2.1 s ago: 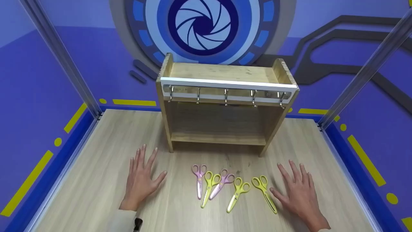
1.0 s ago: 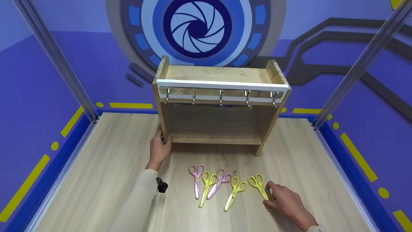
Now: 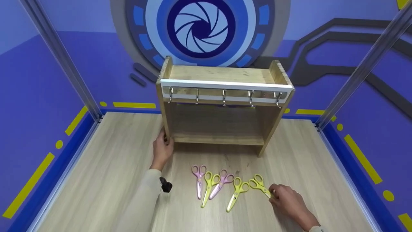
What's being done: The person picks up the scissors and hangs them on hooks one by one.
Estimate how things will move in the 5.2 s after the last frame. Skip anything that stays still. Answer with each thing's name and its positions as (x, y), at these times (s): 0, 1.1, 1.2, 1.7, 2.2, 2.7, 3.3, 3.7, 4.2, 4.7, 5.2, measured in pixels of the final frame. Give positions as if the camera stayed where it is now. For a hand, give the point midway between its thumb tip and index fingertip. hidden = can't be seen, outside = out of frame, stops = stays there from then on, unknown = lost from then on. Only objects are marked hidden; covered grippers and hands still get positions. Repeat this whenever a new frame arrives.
yellow scissors: (263, 188) (273, 167) (274, 162) (276, 139) (280, 119) (277, 118) (276, 118) (274, 117) stops
right hand: (272, 199) (284, 176) (285, 171) (287, 149) (288, 131) (285, 130) (282, 130) (278, 130) (271, 131) (271, 131) (272, 135)

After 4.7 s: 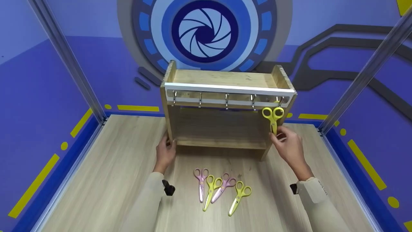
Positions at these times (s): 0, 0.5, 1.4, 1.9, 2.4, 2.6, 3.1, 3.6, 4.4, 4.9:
yellow scissors: (239, 197) (239, 197) (239, 197) (239, 197) (237, 196) (237, 196) (237, 196) (244, 194) (249, 191) (248, 190)
right hand: (273, 135) (274, 139) (248, 177) (236, 190) (233, 200) (233, 203) (234, 205) (242, 206) (259, 199) (260, 197)

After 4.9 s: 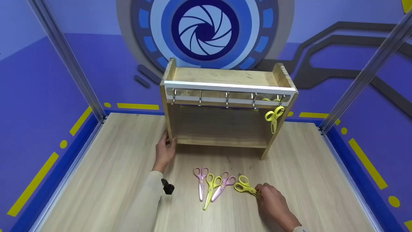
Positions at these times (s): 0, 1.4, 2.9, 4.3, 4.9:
yellow scissors: (248, 189) (262, 148) (253, 120) (249, 118) (249, 118)
right hand: (260, 196) (271, 158) (262, 133) (251, 132) (251, 132)

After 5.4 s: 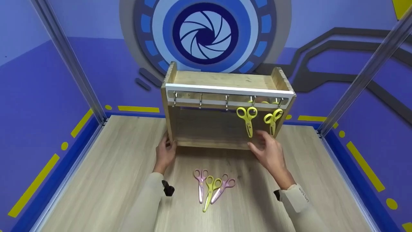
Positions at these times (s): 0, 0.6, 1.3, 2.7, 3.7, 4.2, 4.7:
pink scissors: (223, 188) (223, 188) (221, 189) (226, 190) (236, 190) stops
right hand: (254, 141) (234, 167) (218, 190) (222, 198) (244, 193) (246, 195) (248, 194)

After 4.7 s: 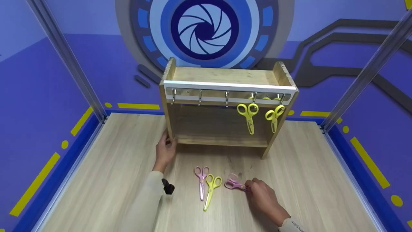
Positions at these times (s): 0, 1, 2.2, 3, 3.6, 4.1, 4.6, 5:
pink scissors: (239, 186) (240, 171) (227, 118) stops
right hand: (250, 191) (251, 175) (237, 129) (235, 130) (231, 130) stops

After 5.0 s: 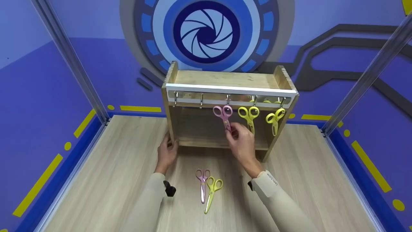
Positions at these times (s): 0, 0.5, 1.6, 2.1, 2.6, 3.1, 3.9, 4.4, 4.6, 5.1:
yellow scissors: (212, 192) (212, 192) (212, 192) (212, 192) (211, 192) (211, 192) (220, 194) stops
right hand: (229, 131) (229, 131) (230, 150) (219, 174) (214, 191) (212, 195) (228, 195) (233, 195) stops

